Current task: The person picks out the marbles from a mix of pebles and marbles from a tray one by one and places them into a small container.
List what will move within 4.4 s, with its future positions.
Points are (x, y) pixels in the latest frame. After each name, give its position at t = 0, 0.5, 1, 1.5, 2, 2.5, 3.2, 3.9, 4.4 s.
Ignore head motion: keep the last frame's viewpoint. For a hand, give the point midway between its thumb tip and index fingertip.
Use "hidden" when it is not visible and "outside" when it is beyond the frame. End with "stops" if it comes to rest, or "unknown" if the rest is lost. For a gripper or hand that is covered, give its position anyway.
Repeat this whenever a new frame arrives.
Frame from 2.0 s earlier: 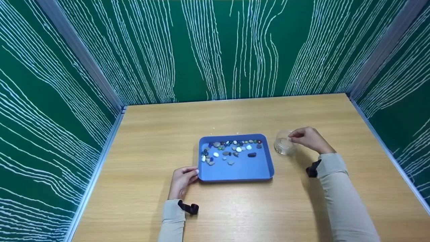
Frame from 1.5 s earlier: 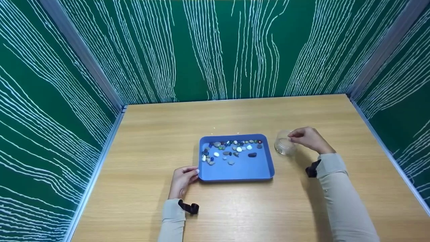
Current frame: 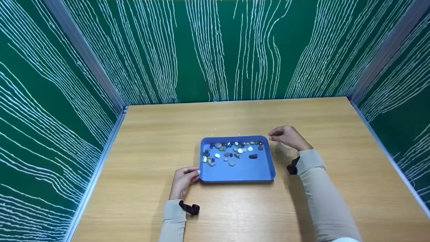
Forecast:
right hand: (278, 135) (269, 137) (264, 138) (262, 139) (263, 140) (264, 141) (263, 145) (261, 148) (261, 148)

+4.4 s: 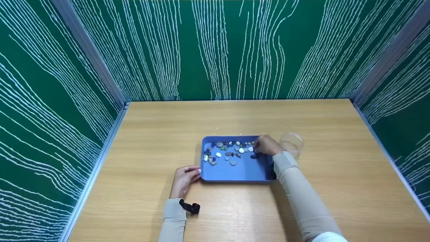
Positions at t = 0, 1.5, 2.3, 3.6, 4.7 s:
greenish glass marble: hidden (262, 143) (277, 141) (290, 141) hidden
right hand: (263, 148) (272, 142) (286, 140) (299, 140) (300, 141)

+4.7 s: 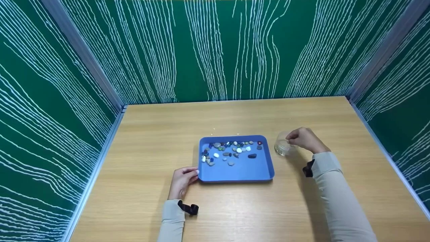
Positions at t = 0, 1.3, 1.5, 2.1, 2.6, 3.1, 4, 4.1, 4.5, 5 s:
right hand: (296, 139) (288, 138) (287, 138) (276, 136) (265, 136) (258, 138) (249, 142) stops

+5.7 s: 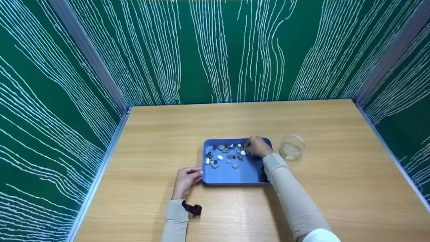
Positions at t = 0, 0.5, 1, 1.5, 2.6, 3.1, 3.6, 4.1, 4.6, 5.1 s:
pale glass marble: hidden hidden (247, 148) (251, 146) (261, 143) (269, 142) (277, 141) (285, 141) (287, 141) (289, 141)
right hand: (254, 148) (254, 148) (256, 147) (259, 145) (269, 142) (278, 141) (285, 140) (293, 140) (296, 139) (297, 139)

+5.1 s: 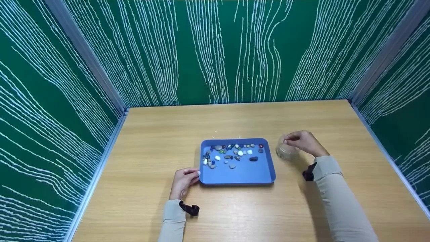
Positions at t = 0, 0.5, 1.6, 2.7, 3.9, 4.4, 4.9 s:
right hand: (293, 139) (295, 138) (290, 136) (271, 135) (253, 140) (249, 143) (247, 146)

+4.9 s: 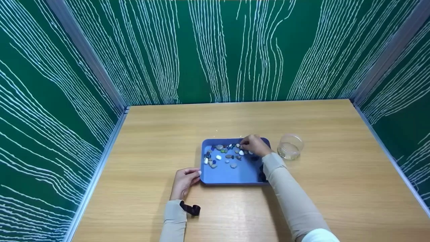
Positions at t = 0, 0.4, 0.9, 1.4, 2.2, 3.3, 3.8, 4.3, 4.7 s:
clear green glass marble: hidden hidden hidden hidden (242, 147) (250, 144) (256, 142) (265, 141) (272, 140)
right hand: (249, 145) (248, 146) (249, 147) (250, 147) (251, 146) (257, 142) (265, 141) (275, 140) (281, 139)

